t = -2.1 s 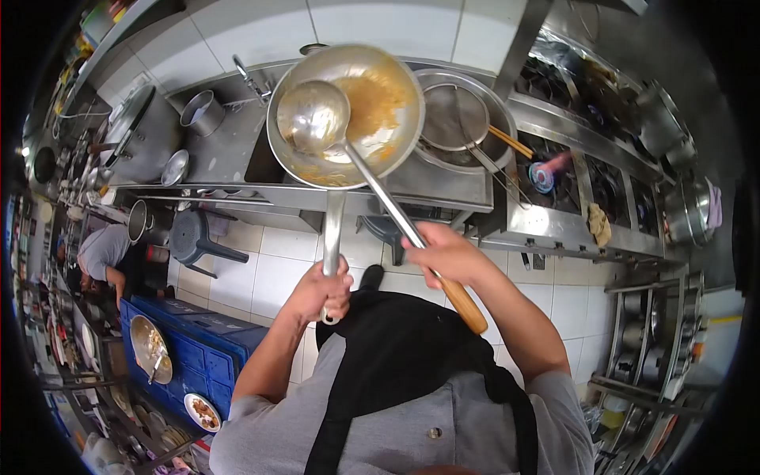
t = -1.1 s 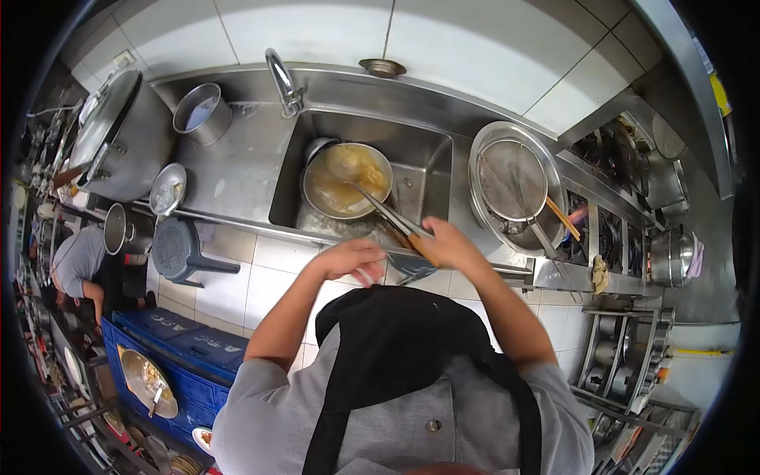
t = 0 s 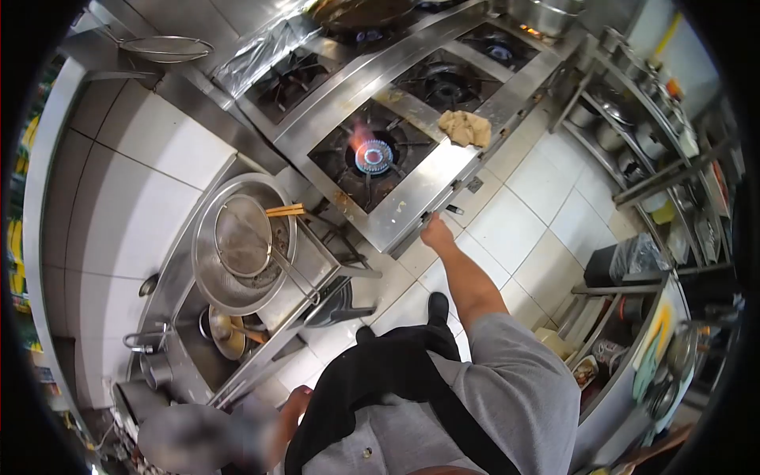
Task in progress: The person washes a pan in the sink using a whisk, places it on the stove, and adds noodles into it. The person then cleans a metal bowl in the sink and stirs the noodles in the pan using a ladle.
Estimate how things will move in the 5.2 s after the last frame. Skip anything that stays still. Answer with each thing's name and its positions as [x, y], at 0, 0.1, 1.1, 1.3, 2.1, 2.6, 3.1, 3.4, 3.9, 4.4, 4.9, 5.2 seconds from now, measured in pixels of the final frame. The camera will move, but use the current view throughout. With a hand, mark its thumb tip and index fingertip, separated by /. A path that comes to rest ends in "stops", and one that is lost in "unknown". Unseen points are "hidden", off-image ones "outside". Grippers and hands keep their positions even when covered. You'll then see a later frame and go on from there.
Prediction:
ladle with wooden handle: [241, 329] [241, 329] [241, 329] [241, 329] [241, 329] [241, 329] [241, 329] [241, 329] [241, 329] [241, 329] [241, 329] [248, 314]
left hand: [316, 393]/[313, 396] [322, 402]/[321, 406] [394, 304]/[388, 301] [446, 288]/[440, 283] [497, 246]/[491, 249] [461, 252]/[457, 257] [450, 399]/[441, 401] [449, 400]/[449, 404] [471, 364]/[468, 371] [437, 391]/[436, 393] [401, 458]/[405, 457] [371, 449]/[377, 449]
right hand: [426, 229]/[435, 216] [425, 226]/[432, 212] [496, 318]/[498, 318] [528, 355]/[523, 358] [535, 348]/[532, 351] [559, 271]/[559, 274] [529, 255]/[529, 255] [489, 256]/[494, 257] [464, 228]/[465, 229] [439, 314]/[441, 310] [246, 356]/[249, 353] [258, 301]/[269, 301]

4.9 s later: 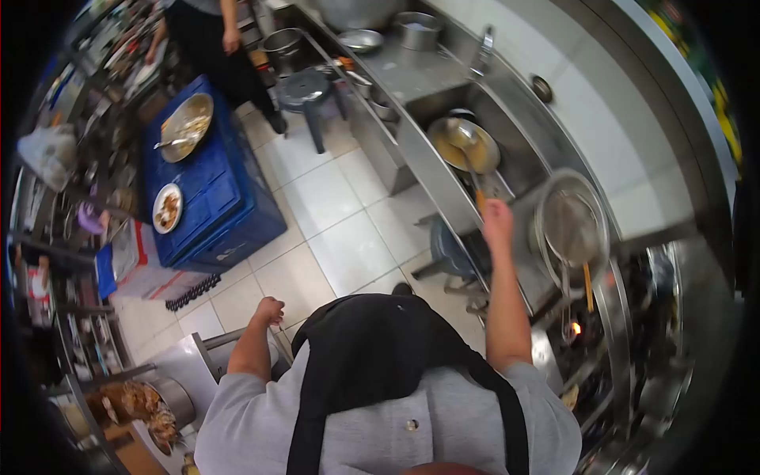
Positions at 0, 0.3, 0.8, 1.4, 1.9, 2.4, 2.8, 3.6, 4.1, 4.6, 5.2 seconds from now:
steel pan with metal handle: [464, 145] [463, 147] [460, 134] [438, 110] stops
ladle with wooden handle: [470, 170] [472, 174] [464, 157] [464, 185] stops
steel pan with black handle: hidden hidden hidden [489, 121] [484, 93] [454, 107] [455, 108] [453, 112] stops
bamboo whisk brush: hidden hidden hidden hidden hidden [488, 137] [493, 191] [502, 136] [475, 139] [459, 125] [452, 121]
left hand: [282, 303]/[282, 306] [308, 279]/[303, 282] [304, 211]/[302, 218] [310, 141]/[309, 144] [355, 116]/[349, 119] [469, 61]/[469, 61] [476, 79]/[478, 76] [425, 122]/[423, 124] [433, 116]/[429, 118] stops
right hand: [487, 203]/[485, 203] [485, 192]/[479, 201] [478, 193]/[472, 203] [529, 136]/[530, 140] [537, 126]/[547, 135] [440, 141]/[443, 157] [472, 209]/[471, 215] [520, 138]/[504, 144] [489, 151]/[485, 148] [474, 138]/[471, 137] [463, 133]/[464, 134]

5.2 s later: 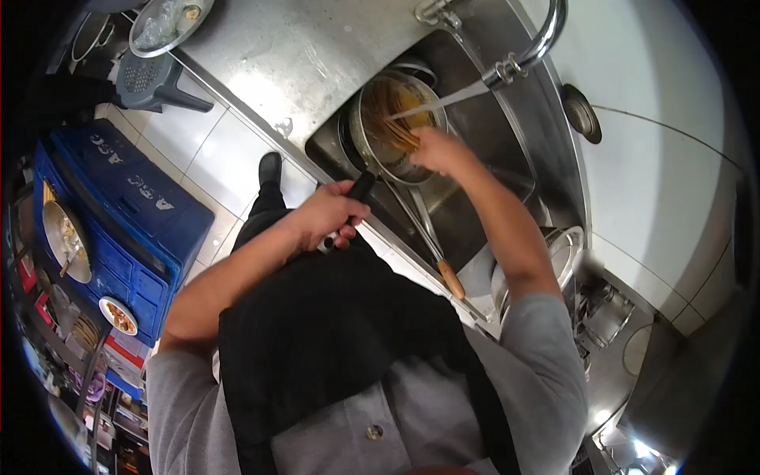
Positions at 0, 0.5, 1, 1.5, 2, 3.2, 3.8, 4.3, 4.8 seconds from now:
bamboo whisk brush: [398, 134] [411, 162] [407, 130] [413, 172] [432, 158] [446, 115] [449, 116] [425, 160] [429, 134]
right hand: [419, 159]/[419, 141] [440, 185]/[439, 178] [430, 167]/[430, 150] [439, 189]/[441, 178] [465, 181]/[466, 171] [478, 124]/[474, 109] [476, 132]/[476, 115] [455, 185]/[444, 164] [462, 154]/[448, 130]

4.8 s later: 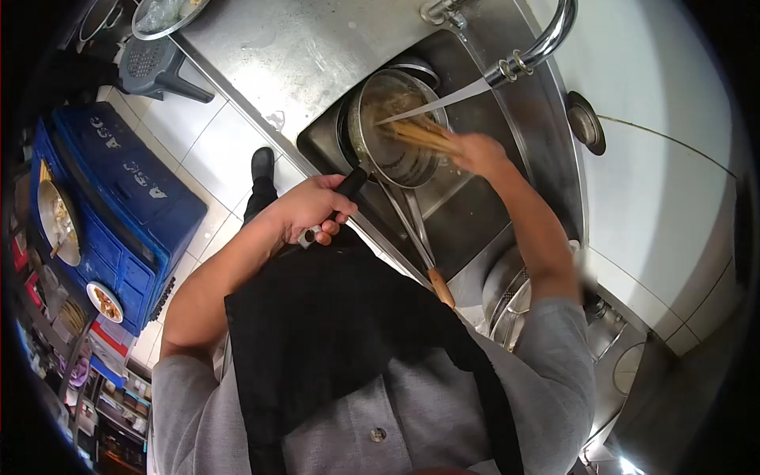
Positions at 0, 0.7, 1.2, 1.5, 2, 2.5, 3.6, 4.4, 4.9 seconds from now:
bamboo whisk brush: [427, 137] [417, 143] [429, 160] [411, 147] [429, 164] [417, 137] [389, 159] [391, 131] [392, 131]
left hand: [355, 212]/[354, 195] [353, 211]/[351, 201] [354, 211]/[355, 197] [353, 215]/[356, 201] [352, 215]/[353, 204] [353, 217]/[355, 205] [352, 215]/[352, 201] [353, 214]/[352, 204] [349, 215]/[342, 180]
right hand: [460, 159]/[447, 133] [448, 176]/[437, 148] [465, 178]/[455, 154] [448, 174]/[439, 146] [463, 189]/[454, 165] [446, 166]/[437, 137] [406, 187]/[409, 182] [424, 148]/[427, 135] [425, 138]/[424, 124]

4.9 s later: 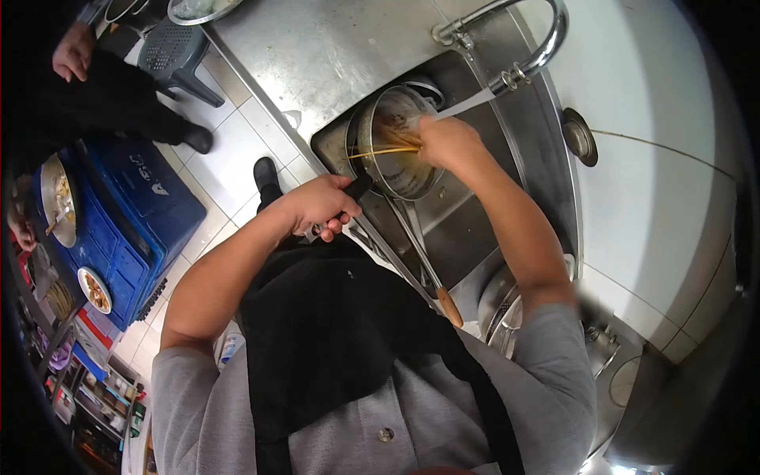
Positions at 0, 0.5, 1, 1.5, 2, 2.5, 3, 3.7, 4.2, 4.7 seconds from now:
steel pan with black handle: [404, 142] [406, 143] [417, 149] [430, 165] [430, 171] [435, 175] [434, 176] [455, 176] [461, 187] [461, 175]
bamboo whisk brush: [400, 140] [397, 124] [423, 193] [440, 193] [437, 151] [445, 190] [444, 214] [475, 179] [452, 241] [446, 242]
left hand: [356, 214]/[349, 184] [359, 212]/[360, 196] [362, 215]/[360, 205] [363, 221]/[359, 209] [364, 223]/[361, 208] [364, 224]/[359, 211] [363, 225]/[357, 211] [343, 247]/[359, 208] stops
right hand: [430, 148]/[430, 135] [413, 142]/[416, 137] [441, 203]/[434, 193] [469, 205]/[472, 194] [438, 175]/[448, 172] [466, 205]/[468, 195] [464, 230]/[461, 216] [484, 207]/[479, 197] [461, 271]/[464, 257] [454, 275]/[458, 262]

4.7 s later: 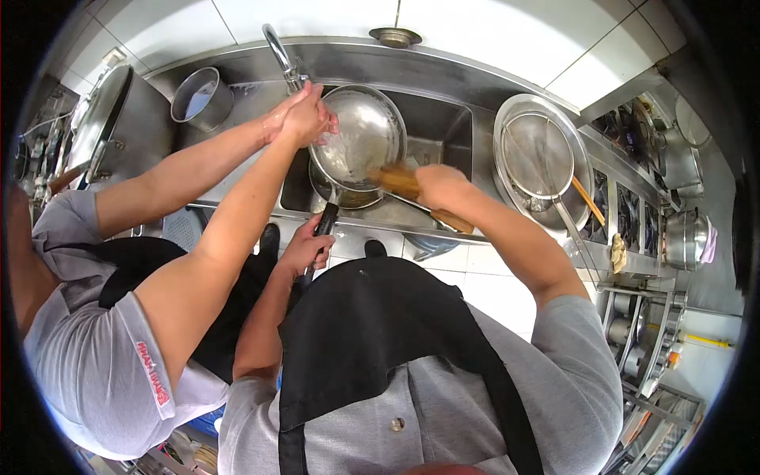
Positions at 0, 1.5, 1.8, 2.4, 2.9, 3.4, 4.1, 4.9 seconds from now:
bamboo whisk brush: [399, 180] [344, 139] [399, 137] [381, 113] [408, 181] hidden hidden hidden
left hand: [334, 241]/[333, 215] [331, 243]/[332, 214] [326, 247]/[328, 216] [328, 246]/[329, 215] [325, 249]/[322, 216] [321, 249]/[318, 218] [324, 253]/[319, 220] [320, 257]/[328, 234]
right hand: [428, 193]/[426, 184] [358, 173]/[359, 169] [416, 168]/[417, 167] [392, 121]/[396, 114] [417, 185]/[426, 182] [390, 162]/[396, 158] [364, 192]/[366, 193] [348, 137]/[350, 136]

